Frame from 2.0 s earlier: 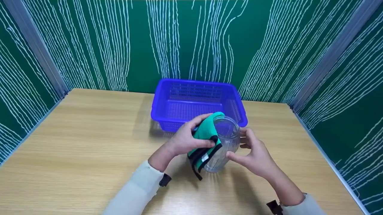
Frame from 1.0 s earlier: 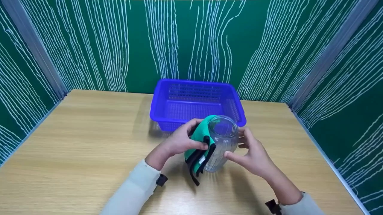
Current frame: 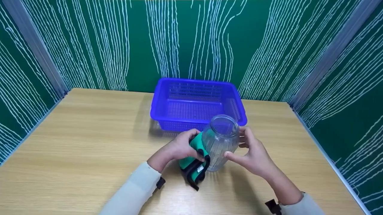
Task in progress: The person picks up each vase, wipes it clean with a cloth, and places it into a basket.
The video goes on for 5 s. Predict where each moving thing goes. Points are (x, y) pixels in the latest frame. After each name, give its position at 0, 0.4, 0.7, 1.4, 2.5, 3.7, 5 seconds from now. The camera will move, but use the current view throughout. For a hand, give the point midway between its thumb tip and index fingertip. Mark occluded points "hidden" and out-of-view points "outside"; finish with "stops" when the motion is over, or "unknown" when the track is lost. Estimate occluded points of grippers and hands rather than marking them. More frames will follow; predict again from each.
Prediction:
green cloth with black trim: (195, 159) (194, 161) (194, 160) (198, 143) (199, 144) (194, 162) (192, 164)
left hand: (212, 148) (211, 149) (211, 146) (212, 127) (217, 130) (211, 150) (209, 153)

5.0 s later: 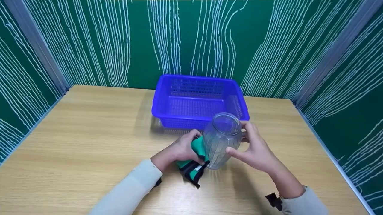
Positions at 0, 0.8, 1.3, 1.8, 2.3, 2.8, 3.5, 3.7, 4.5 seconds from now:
green cloth with black trim: (193, 162) (195, 158) (197, 152) (198, 149) (201, 142) (203, 140) (203, 142) (202, 143) (198, 151)
left hand: (211, 150) (212, 144) (213, 140) (214, 137) (216, 129) (220, 124) (220, 128) (220, 129) (216, 137)

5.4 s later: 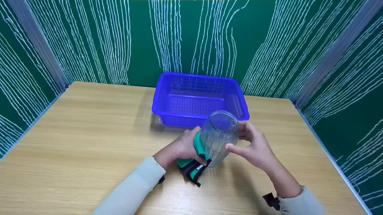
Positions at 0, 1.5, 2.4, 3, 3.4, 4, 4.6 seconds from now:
green cloth with black trim: (194, 160) (200, 140) (203, 141) (200, 146) (198, 152) (195, 159) (193, 161)
left hand: (213, 149) (219, 126) (224, 126) (221, 132) unknown

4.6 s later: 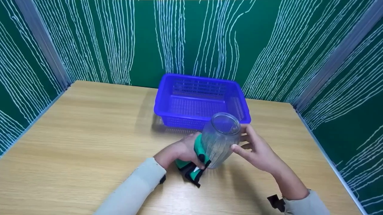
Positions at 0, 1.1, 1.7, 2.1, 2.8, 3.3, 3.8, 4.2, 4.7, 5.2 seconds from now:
green cloth with black trim: (194, 162) (197, 144) (202, 141) (199, 144) (193, 156) (192, 160) (192, 156) (196, 144) (200, 141) (198, 146)
left hand: (213, 151) (212, 128) (219, 125) (216, 132) (213, 145) (212, 150) (211, 145) (213, 131) (215, 123) (214, 129)

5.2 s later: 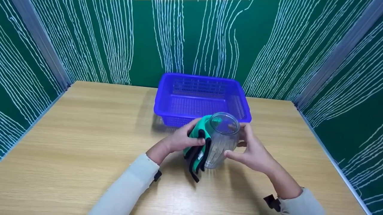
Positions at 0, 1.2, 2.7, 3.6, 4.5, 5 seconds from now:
clear glass vase: (220, 140) (221, 142) (220, 142) (221, 142) (222, 138) (229, 116)
green cloth with black trim: (197, 146) (193, 158) (181, 167) stops
left hand: (214, 128) (211, 144) (191, 118) (191, 114) stops
right hand: (236, 137) (238, 137) (237, 137) (234, 136) (234, 128) (243, 106)

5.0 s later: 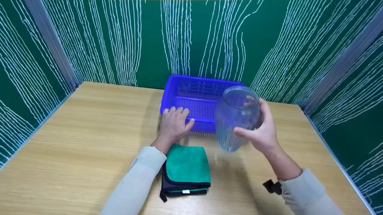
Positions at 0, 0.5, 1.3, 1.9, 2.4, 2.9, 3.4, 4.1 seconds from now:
clear glass vase: (236, 119) (243, 96) (242, 92) (234, 98) (228, 99) (224, 100) (220, 101) (205, 104)
right hand: (251, 110) (256, 89) (255, 84) (246, 91) (239, 93) (234, 95) (228, 96) (213, 101)

